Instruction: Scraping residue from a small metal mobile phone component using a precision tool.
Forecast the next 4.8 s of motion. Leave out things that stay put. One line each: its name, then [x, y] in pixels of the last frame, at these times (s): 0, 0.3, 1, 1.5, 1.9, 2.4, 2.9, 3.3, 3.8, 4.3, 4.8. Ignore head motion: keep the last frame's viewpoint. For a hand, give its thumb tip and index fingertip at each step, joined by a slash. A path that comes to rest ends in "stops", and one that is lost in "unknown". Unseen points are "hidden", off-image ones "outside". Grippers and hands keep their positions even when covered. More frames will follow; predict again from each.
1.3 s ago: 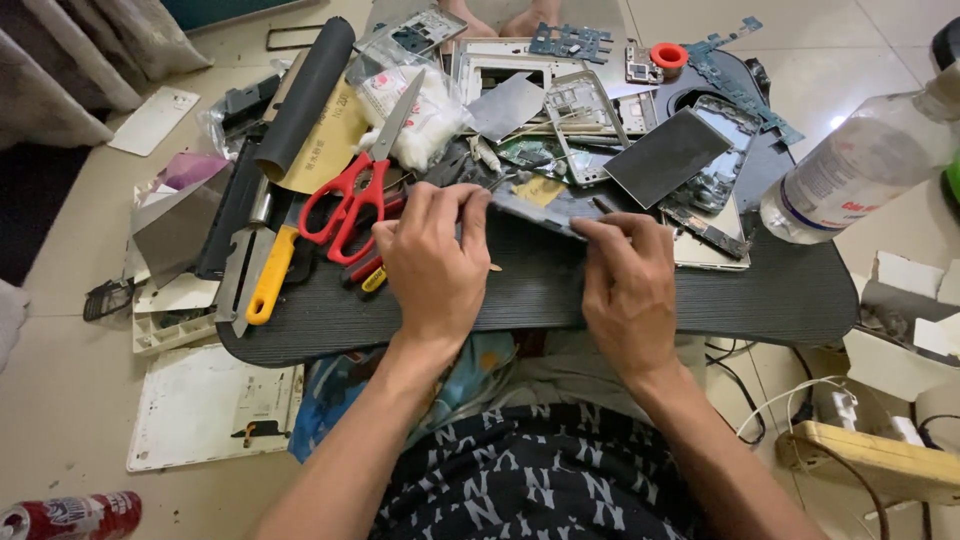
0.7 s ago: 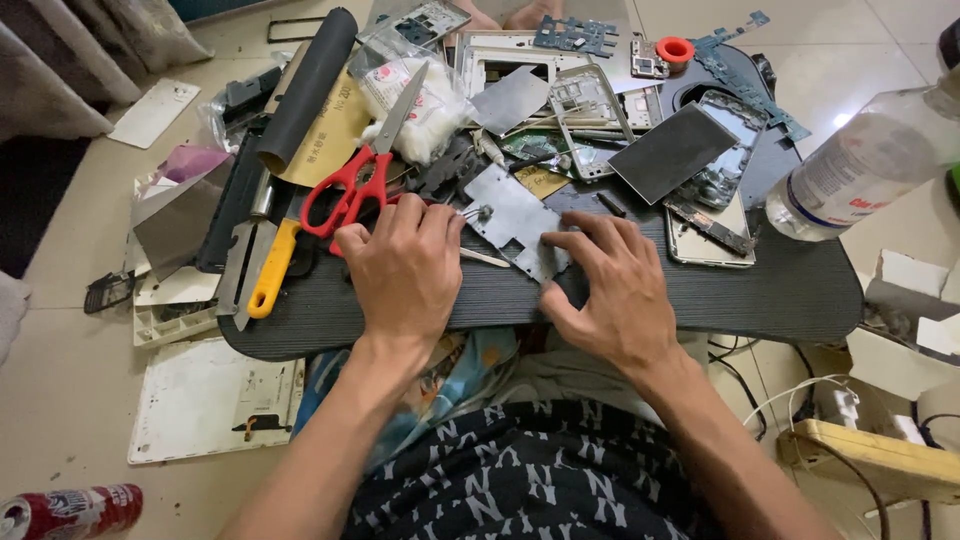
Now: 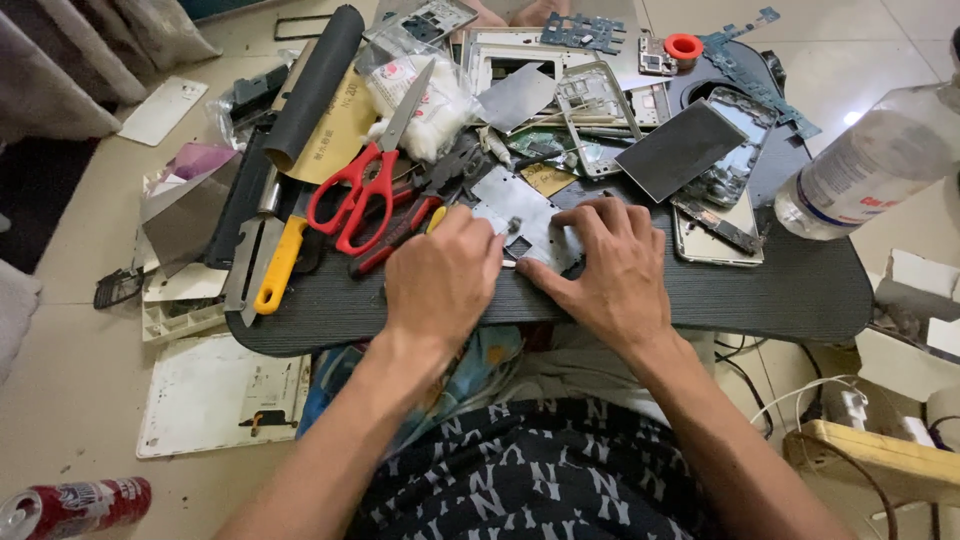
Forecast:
silver metal phone plate: [525, 219] [525, 219] [540, 217] [541, 217] [541, 216] [539, 216] [544, 214] [546, 215] [552, 220] stops
thin metal precision scraping tool: [504, 233] [497, 225] [509, 214] [495, 194] [513, 212] [487, 187] [538, 218] [531, 211] [539, 203] [524, 187] [511, 180]
left hand: [499, 237]/[479, 248] [484, 229]/[469, 237] [502, 224]/[487, 226] [490, 189]/[475, 192] [507, 213]/[492, 215] [480, 205]/[462, 207] [526, 221]/[511, 225] [518, 213]/[506, 220] [529, 208]/[508, 213] [516, 191]/[499, 195] [505, 183]/[490, 187]
right hand: [526, 267]/[559, 227] [524, 264]/[557, 225] [542, 258]/[576, 214] [545, 242]/[578, 207] [547, 247]/[580, 211] [544, 246]/[576, 215] [544, 249]/[575, 214] [546, 247]/[577, 213] [547, 242]/[577, 211] [546, 244]/[576, 213] [537, 259]/[584, 205]

